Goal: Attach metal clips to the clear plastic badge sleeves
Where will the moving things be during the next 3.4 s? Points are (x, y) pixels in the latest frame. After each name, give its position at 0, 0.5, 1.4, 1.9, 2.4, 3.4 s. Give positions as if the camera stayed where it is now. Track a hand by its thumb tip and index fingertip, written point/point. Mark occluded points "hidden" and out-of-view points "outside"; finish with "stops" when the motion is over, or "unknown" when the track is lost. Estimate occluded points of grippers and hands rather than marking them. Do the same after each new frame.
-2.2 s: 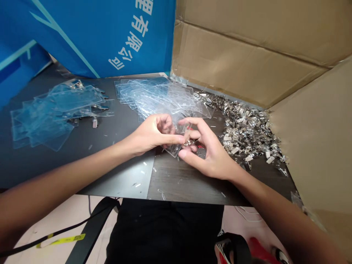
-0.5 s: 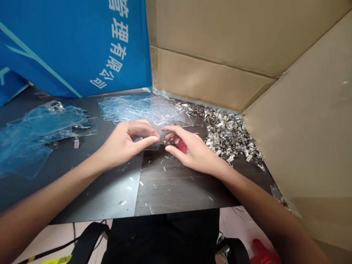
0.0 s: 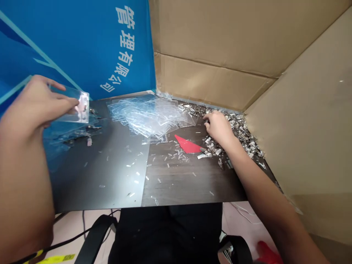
clear plastic badge sleeve: hidden hidden (151, 128) (158, 136) (159, 136) (166, 138)
metal badge clip: hidden (208, 118) (194, 120) (185, 124) (180, 144) (180, 148)
left hand: (94, 97)/(68, 93) (89, 107)/(64, 92) (145, 120)/(144, 122) (158, 132)/(157, 120) (157, 135)/(159, 138) (167, 146)/(164, 125)
right hand: (207, 124)/(202, 120) (209, 120)/(205, 118) (193, 120)/(196, 119) (187, 125)/(183, 121) (175, 136)/(172, 145) (172, 146)/(181, 155)

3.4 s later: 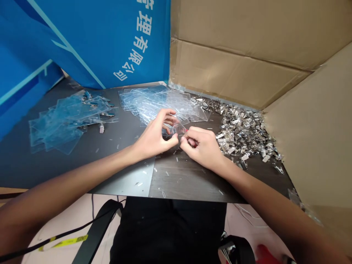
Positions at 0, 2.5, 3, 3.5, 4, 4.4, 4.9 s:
metal badge clip: (192, 142) hidden hidden (187, 137) (185, 137) stops
left hand: (177, 138)/(177, 116) (179, 131)/(172, 123) (178, 132)/(172, 122) (177, 134)/(173, 124) (175, 129)/(167, 119) (179, 131)/(169, 121) (181, 131)/(169, 122)

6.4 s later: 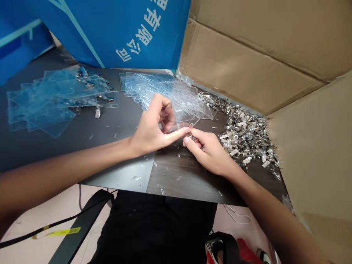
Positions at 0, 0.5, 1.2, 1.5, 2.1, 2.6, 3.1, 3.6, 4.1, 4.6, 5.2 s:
clear plastic badge sleeve: (177, 125) (180, 126) (90, 42) hidden hidden hidden hidden hidden hidden hidden hidden
clear plastic badge sleeve: hidden hidden hidden hidden hidden hidden hidden hidden (171, 106) (174, 115) (178, 123)
metal badge clip: hidden hidden hidden hidden hidden hidden hidden (247, 106) (226, 107) (202, 121) (190, 134)
left hand: (192, 131)/(167, 116) (186, 129)/(177, 114) (90, 52)/(89, 40) (88, 72)/(38, 32) (94, 80)/(66, 65) (146, 92)/(154, 88) (155, 110)/(163, 109) (159, 107)/(161, 110) (170, 99)/(168, 101) (177, 119)/(177, 104) (177, 129)/(186, 116)
right hand: (183, 139)/(188, 149) (184, 136)/(182, 146) (228, 121)/(227, 118) (227, 121)/(225, 118) (231, 118)/(228, 113) (240, 115)/(234, 110) (243, 113)/(234, 107) (244, 110)/(241, 96) (228, 107)/(220, 107) (204, 117)/(201, 125) (182, 138)/(188, 141)

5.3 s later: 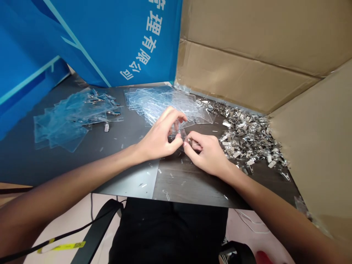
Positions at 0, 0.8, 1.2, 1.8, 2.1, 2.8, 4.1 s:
clear plastic badge sleeve: (179, 131) (183, 129) (187, 132) (190, 141) (190, 141) (186, 135) (185, 136)
metal badge clip: (190, 141) (196, 140) (198, 140) (201, 133) (201, 132) (198, 133) (193, 137)
left hand: (178, 138)/(186, 124) (189, 123)/(184, 115) (190, 137)/(195, 118) (191, 140)/(193, 134) (194, 141)/(192, 141) (189, 136)/(187, 122) (195, 139)/(180, 129)
right hand: (185, 144)/(191, 150) (190, 139)/(191, 141) (188, 140)/(191, 134) (191, 135)/(193, 131) (193, 132)/(193, 132) (191, 138)/(190, 133) (193, 136)/(193, 148)

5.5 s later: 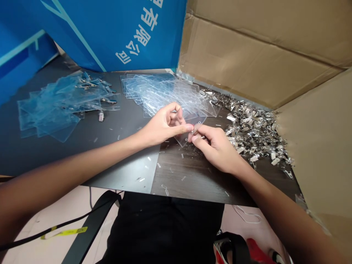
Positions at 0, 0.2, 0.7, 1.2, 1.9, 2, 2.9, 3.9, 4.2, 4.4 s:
clear plastic badge sleeve: (186, 130) (186, 131) (185, 130) (181, 131) (178, 122) (178, 121) (178, 123) (75, 74) hidden hidden
metal badge clip: (194, 133) (195, 136) (195, 134) (199, 139) (198, 129) (199, 128) (192, 127) hidden hidden hidden
left hand: (198, 130)/(180, 120) (201, 135)/(179, 121) (199, 132)/(183, 128) (196, 140)/(183, 134) (194, 129)/(180, 127) (194, 129)/(180, 126) (193, 129)/(185, 124) (97, 75)/(66, 46) (106, 84)/(54, 51) (105, 88)/(66, 71)
right hand: (191, 138)/(193, 145) (185, 141)/(195, 146) (187, 139)/(196, 144) (182, 144)/(188, 131) (193, 132)/(193, 126) (193, 132)/(192, 126) (196, 129)/(195, 132) (233, 115)/(225, 113) (235, 111)/(227, 109) (238, 109)/(229, 106)

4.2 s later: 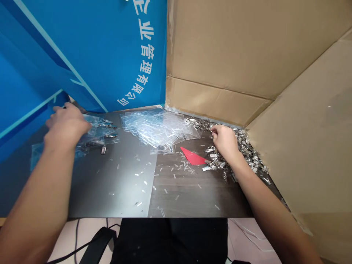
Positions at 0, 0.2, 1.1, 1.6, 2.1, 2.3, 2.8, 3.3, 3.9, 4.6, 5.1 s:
clear plastic badge sleeve: hidden hidden (163, 139) (167, 142) (175, 149) (176, 148) (179, 151) (180, 146) (176, 150) (177, 145) (176, 154)
metal badge clip: hidden hidden (214, 128) (200, 132) (182, 152) (189, 154) (189, 150) (190, 147) (191, 149) hidden hidden
left hand: (111, 124)/(75, 106) (110, 127)/(80, 118) (157, 140)/(156, 145) (164, 132)/(159, 129) (179, 157)/(174, 134) (176, 151)/(174, 144) (176, 146)/(173, 138) (177, 148)/(171, 139) (179, 154)/(176, 135) (178, 155)/(176, 130) (174, 157)/(175, 132)
right hand: (215, 133)/(210, 131) (216, 131)/(210, 129) (212, 129)/(210, 126) (203, 130)/(199, 131) (181, 149)/(176, 153) (176, 156)/(175, 153) (187, 147)/(183, 154) (170, 168)/(180, 144) (178, 152)/(180, 154) (180, 152)/(189, 161) (181, 154)/(189, 162)

